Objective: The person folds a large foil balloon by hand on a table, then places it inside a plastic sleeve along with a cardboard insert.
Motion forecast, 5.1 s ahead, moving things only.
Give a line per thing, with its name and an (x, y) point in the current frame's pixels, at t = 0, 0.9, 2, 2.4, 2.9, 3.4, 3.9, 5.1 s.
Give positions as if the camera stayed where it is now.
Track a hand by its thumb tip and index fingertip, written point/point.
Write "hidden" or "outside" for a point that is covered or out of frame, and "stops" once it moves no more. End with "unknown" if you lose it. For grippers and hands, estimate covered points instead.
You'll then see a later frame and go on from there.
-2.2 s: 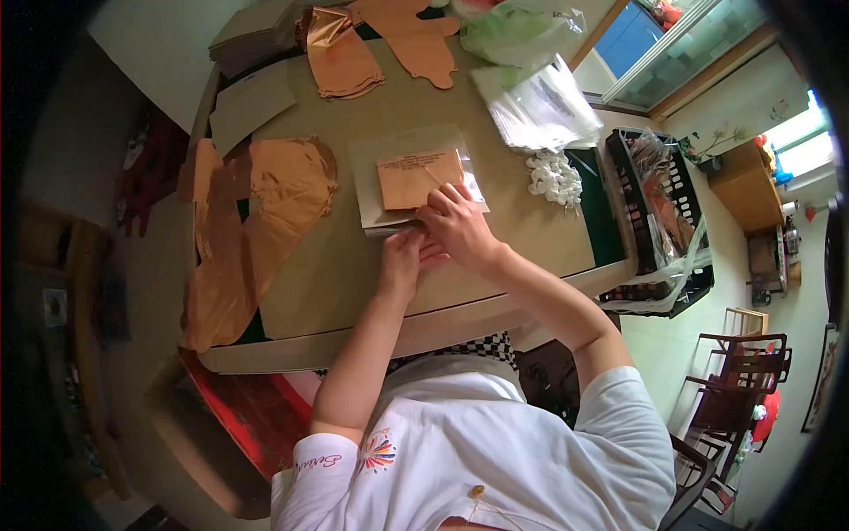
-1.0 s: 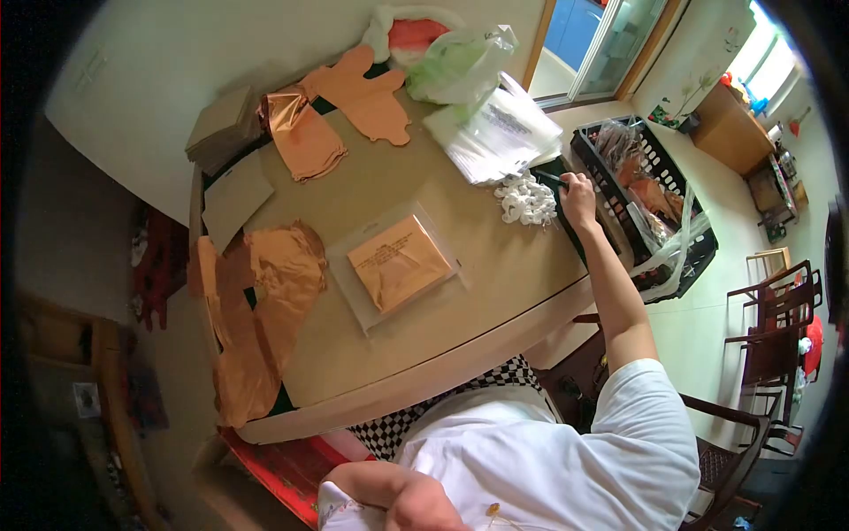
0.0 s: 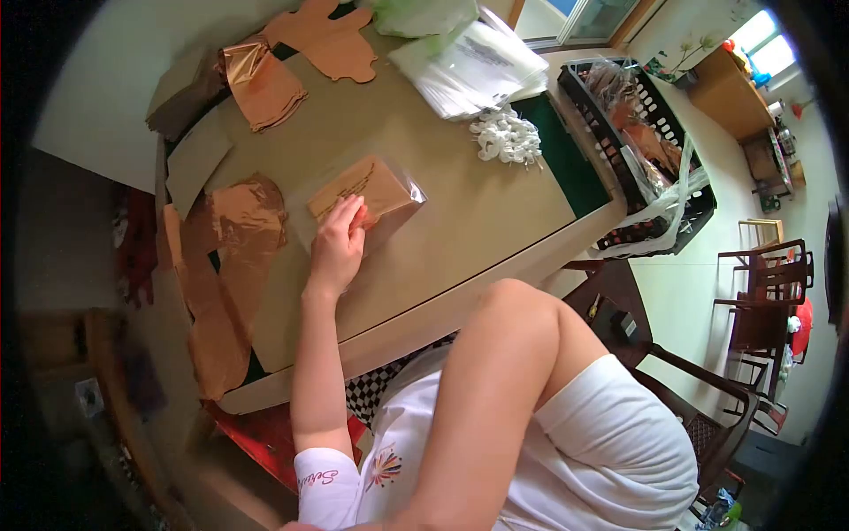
thin translucent plastic straw: hidden (448, 233) (452, 204) (452, 204) (452, 204) (443, 219) hidden hidden
left hand: (353, 226)/(356, 199) (342, 214)/(352, 193) (344, 213)/(352, 195) (343, 216)/(354, 196) (365, 234)/(362, 200) (378, 238)/(372, 208) (337, 222)/(351, 200) (348, 272)/(330, 243)
right hand: outside (470, 244)/(463, 232) (378, 255)/(359, 235) (382, 264)/(375, 243) (393, 272)/(375, 254) (461, 235)/(460, 228) (372, 273)/(365, 263) (379, 229)/(361, 203)

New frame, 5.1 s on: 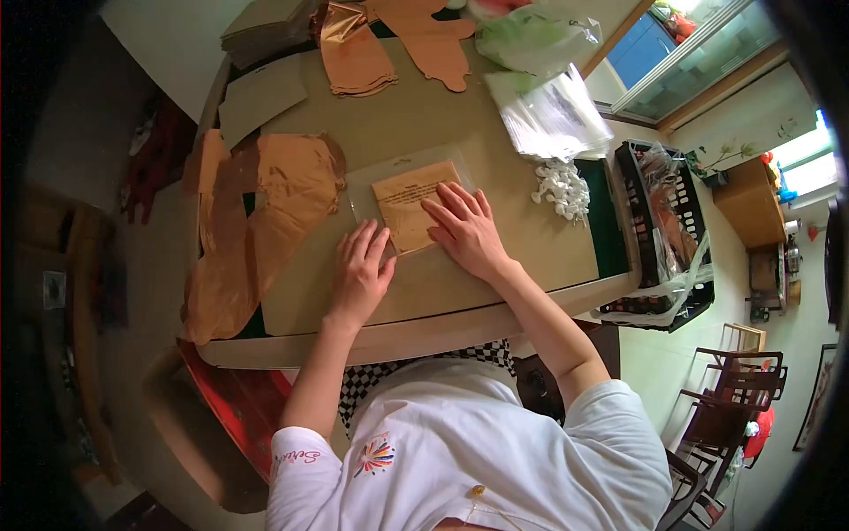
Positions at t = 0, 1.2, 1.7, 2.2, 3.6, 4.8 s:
clear plastic sleeve with folded copper foil balloon: (417, 206) (418, 218) (417, 222) (432, 211) (430, 229) (429, 223)
left hand: (391, 262)/(386, 228) (481, 255)/(476, 255) (484, 257)/(478, 256) (327, 254)/(333, 256) (394, 294)/(383, 282) (397, 297)/(399, 285)
right hand: (434, 231)/(427, 201) (479, 229)/(483, 230) (482, 229)/(484, 230) (495, 229)/(495, 230) (492, 254)/(496, 249) (460, 280)/(455, 251)

